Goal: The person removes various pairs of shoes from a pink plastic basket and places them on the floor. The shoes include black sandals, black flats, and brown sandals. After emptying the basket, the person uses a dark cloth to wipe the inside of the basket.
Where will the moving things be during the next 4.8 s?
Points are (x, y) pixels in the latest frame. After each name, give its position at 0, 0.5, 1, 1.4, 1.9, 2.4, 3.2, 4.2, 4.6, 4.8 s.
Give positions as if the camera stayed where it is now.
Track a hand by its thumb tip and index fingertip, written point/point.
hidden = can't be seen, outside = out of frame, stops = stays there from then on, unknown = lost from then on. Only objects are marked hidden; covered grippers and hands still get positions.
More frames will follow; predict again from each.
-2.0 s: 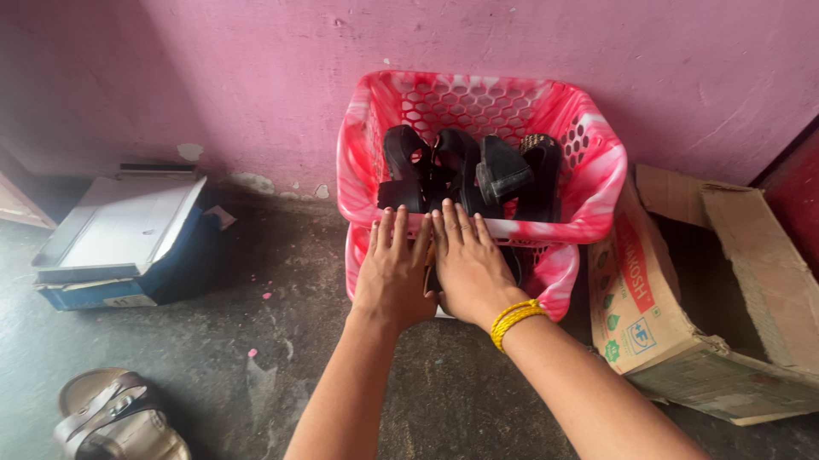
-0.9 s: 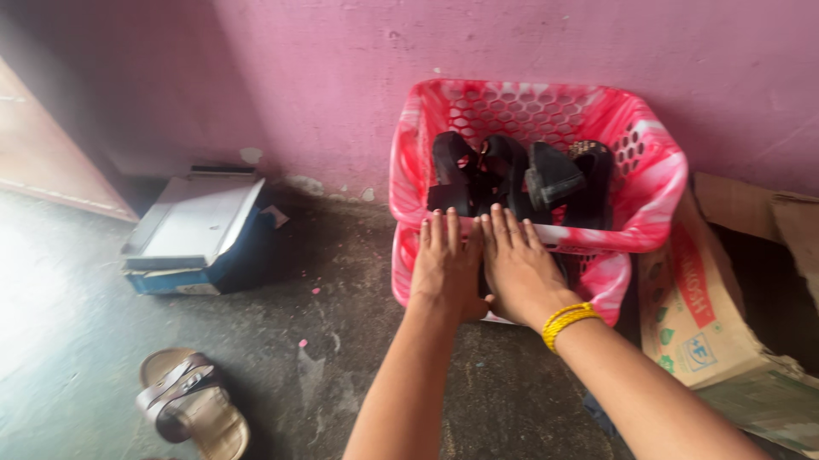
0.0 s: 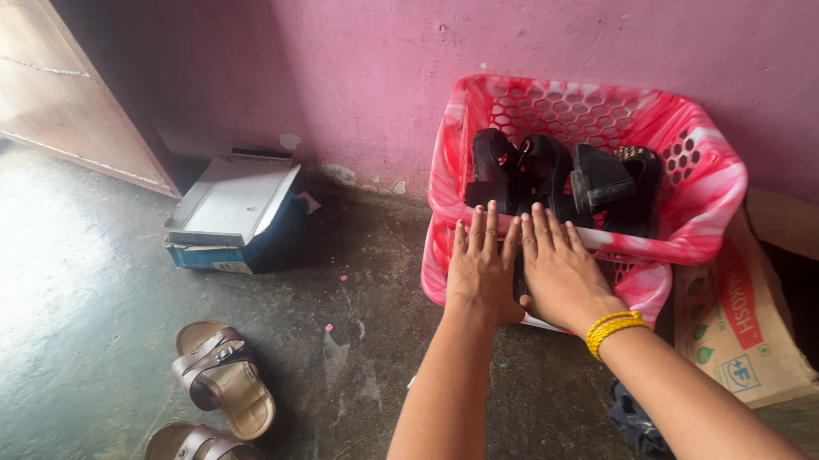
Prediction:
dark cloth: (635, 422) (635, 422) (635, 422) (635, 422) (635, 422) (635, 422) (640, 417) (471, 264) (556, 244) (570, 262)
left hand: (524, 306)/(514, 214) (523, 304)/(513, 215) (517, 308)/(510, 221) (523, 305)/(512, 217) (528, 382)/(564, 339) (573, 414)/(601, 398) (484, 404)/(545, 332) (453, 219)/(465, 178) (498, 230)/(504, 190) (451, 315)/(437, 257)
right hand: (525, 299)/(530, 215) (522, 301)/(528, 216) (520, 302)/(526, 220) (521, 302)/(527, 220) (629, 366)/(599, 318) outside/(721, 445) (638, 411)/(626, 394) (577, 299)/(559, 244) (597, 244)/(580, 223) (611, 247)/(591, 213)

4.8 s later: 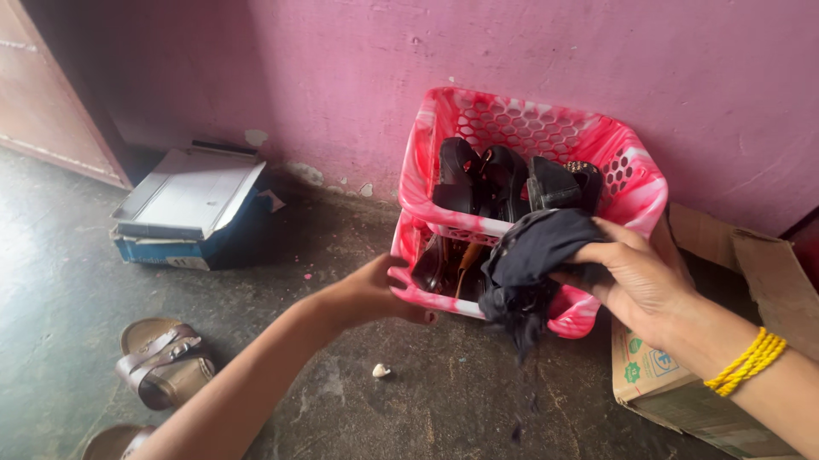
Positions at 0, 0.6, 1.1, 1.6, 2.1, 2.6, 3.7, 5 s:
dark cloth: (537, 262) (495, 235) (514, 288) (685, 300) (675, 322) (683, 327) (690, 327) (690, 327)
left hand: (434, 308)/(419, 258) (469, 220)/(477, 206) (510, 287)/(509, 252) (532, 296)/(521, 274) (583, 341)/(580, 314) (549, 336)/(552, 312) (387, 341)/(384, 327) (363, 393)/(370, 382)
right hand: (571, 250)/(555, 222) (574, 240)/(562, 219) (541, 258)/(531, 240) (693, 291)/(699, 268) (735, 312)/(724, 295) (732, 346)/(740, 295) (437, 395)/(428, 381) (415, 398)/(396, 383)

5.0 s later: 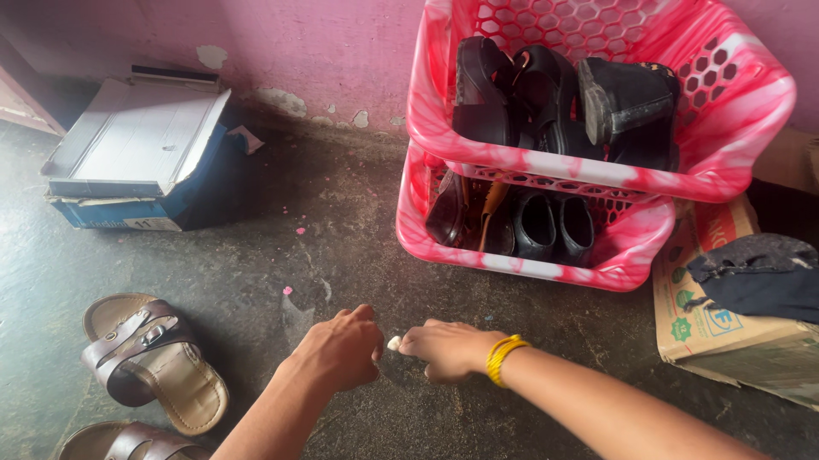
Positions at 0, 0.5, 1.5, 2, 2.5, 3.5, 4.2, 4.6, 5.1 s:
black flat with woven toe: (621, 105) (621, 105) (621, 105) (621, 105) (621, 105) (604, 8) (306, 133) (264, 289) (261, 327)
left hand: (371, 376)/(377, 360) (359, 337)/(352, 272) (475, 215)/(482, 153) (461, 168)/(465, 113) (433, 168)/(446, 117) (504, 152)/(564, 47) (396, 242)/(393, 201) (345, 323)/(329, 300) (318, 388)/(312, 372)
right hand: (432, 372)/(407, 354) (456, 349)/(409, 318) (617, 246)/(584, 218) (656, 186)/(647, 160) (641, 190)/(632, 165) (613, 141)/(634, 127) (451, 249)/(432, 194) (450, 262)/(430, 243) (498, 272)/(481, 260)

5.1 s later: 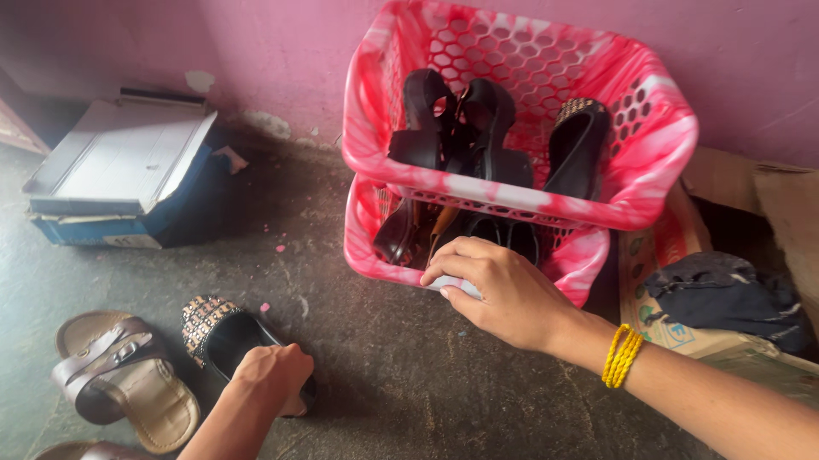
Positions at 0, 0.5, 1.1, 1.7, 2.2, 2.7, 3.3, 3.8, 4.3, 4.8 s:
black flat with woven toe: (237, 345) (234, 335) (234, 335) (234, 335) (234, 335) (234, 335) (234, 335) (234, 335) (234, 335) (223, 356)
black flat with woven toe: (577, 148) (577, 148) (577, 148) (568, 136) (583, 143) (566, 25) (270, 210) (271, 278) (257, 302) (258, 275)
left hand: (291, 405)/(286, 389) (463, 285)/(455, 274) (488, 223)/(482, 174) (467, 210)/(485, 179) (429, 246)/(470, 190) (429, 186)/(453, 94) (370, 261)/(372, 246) (343, 313)/(356, 301) (300, 338)/(306, 338) (307, 403)/(302, 395)
right hand: (447, 293)/(433, 282) (587, 183)/(577, 166) (559, 182)/(551, 165) (531, 201)/(550, 180) (603, 151)/(617, 139) (631, 101)/(682, 78) (393, 264)/(400, 230) (400, 325)/(370, 303) (412, 338)/(382, 322) (405, 354)/(381, 344)

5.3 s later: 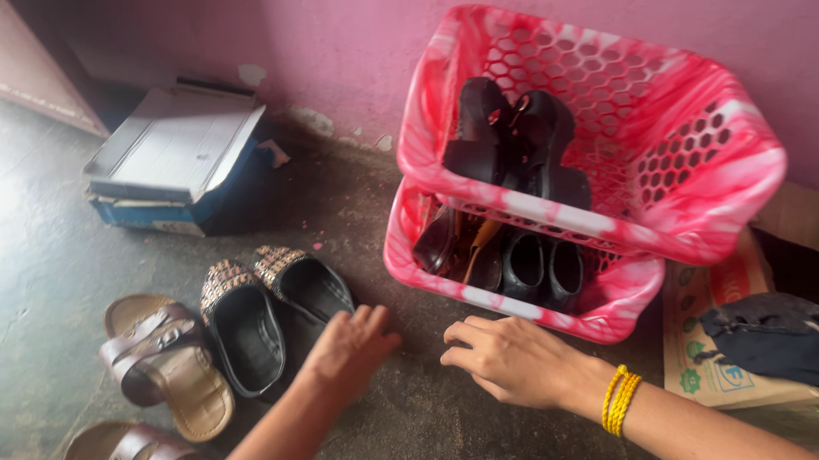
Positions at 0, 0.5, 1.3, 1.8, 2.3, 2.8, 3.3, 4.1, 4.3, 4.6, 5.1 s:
black block-heel sandal: (548, 149) (548, 149) (548, 149) (547, 139) (542, 142) (587, 148) (671, 106) (552, 313) (488, 342) (436, 358) (416, 355)
left hand: (362, 366)/(378, 350) (369, 314)/(376, 302) (517, 235)/(535, 177) (539, 224)/(531, 205) (544, 221)/(540, 196) (540, 263)/(556, 185) (620, 206)/(622, 102) (519, 292)/(549, 228) (435, 298)/(463, 260) (397, 302)/(407, 290) (396, 318)/(399, 318)
right hand: (473, 372)/(451, 362) (545, 364)/(523, 351) (622, 195)/(612, 190) (537, 190)/(548, 153) (535, 189)/(559, 153) (607, 155)/(635, 150) (733, 134)/(756, 133) (644, 280)/(638, 237) (554, 320)/(553, 285) (476, 364)/(475, 319) (454, 370)/(451, 338)

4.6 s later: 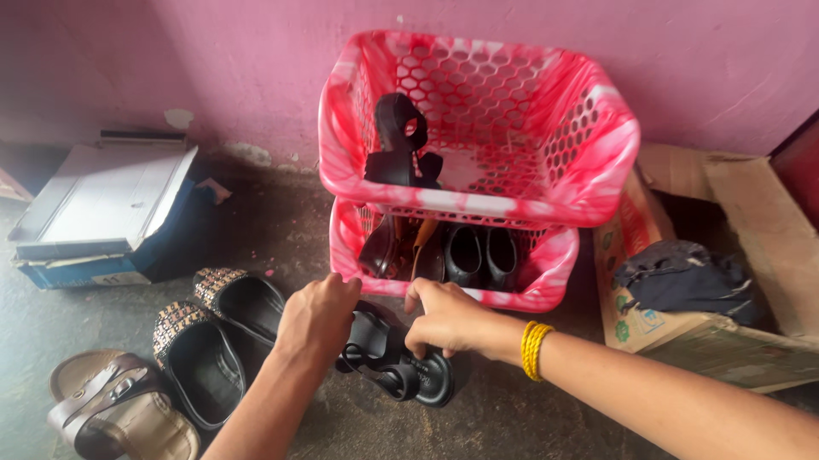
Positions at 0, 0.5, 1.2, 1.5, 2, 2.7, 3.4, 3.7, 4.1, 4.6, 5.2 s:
black block-heel sandal: (384, 354) (370, 356) (318, 301) (322, 289) (318, 269) stops
black block-heel sandal: (399, 143) (399, 143) (399, 143) (399, 143) (399, 143) (399, 143) (404, 134) (403, 132) (400, 133) (434, 138) (508, 72)
left hand: (340, 309)/(347, 296) (347, 326)/(350, 326) (305, 284)/(316, 270) (331, 321)/(331, 296) (353, 291)/(344, 284) (406, 223)/(406, 191) (416, 229)/(417, 174) (415, 231)/(416, 175) (419, 228)/(414, 176) (421, 228)/(414, 176) (415, 229)/(414, 158)
right hand: (417, 351)/(414, 310) (409, 363)/(402, 334) (372, 392)/(368, 329) (383, 375)/(378, 317) (391, 341)/(384, 285) (465, 183)/(467, 157) (425, 159)/(434, 141) (415, 151)/(422, 133) (400, 152)/(403, 140) (440, 139)/(451, 136) (534, 95)/(541, 86)

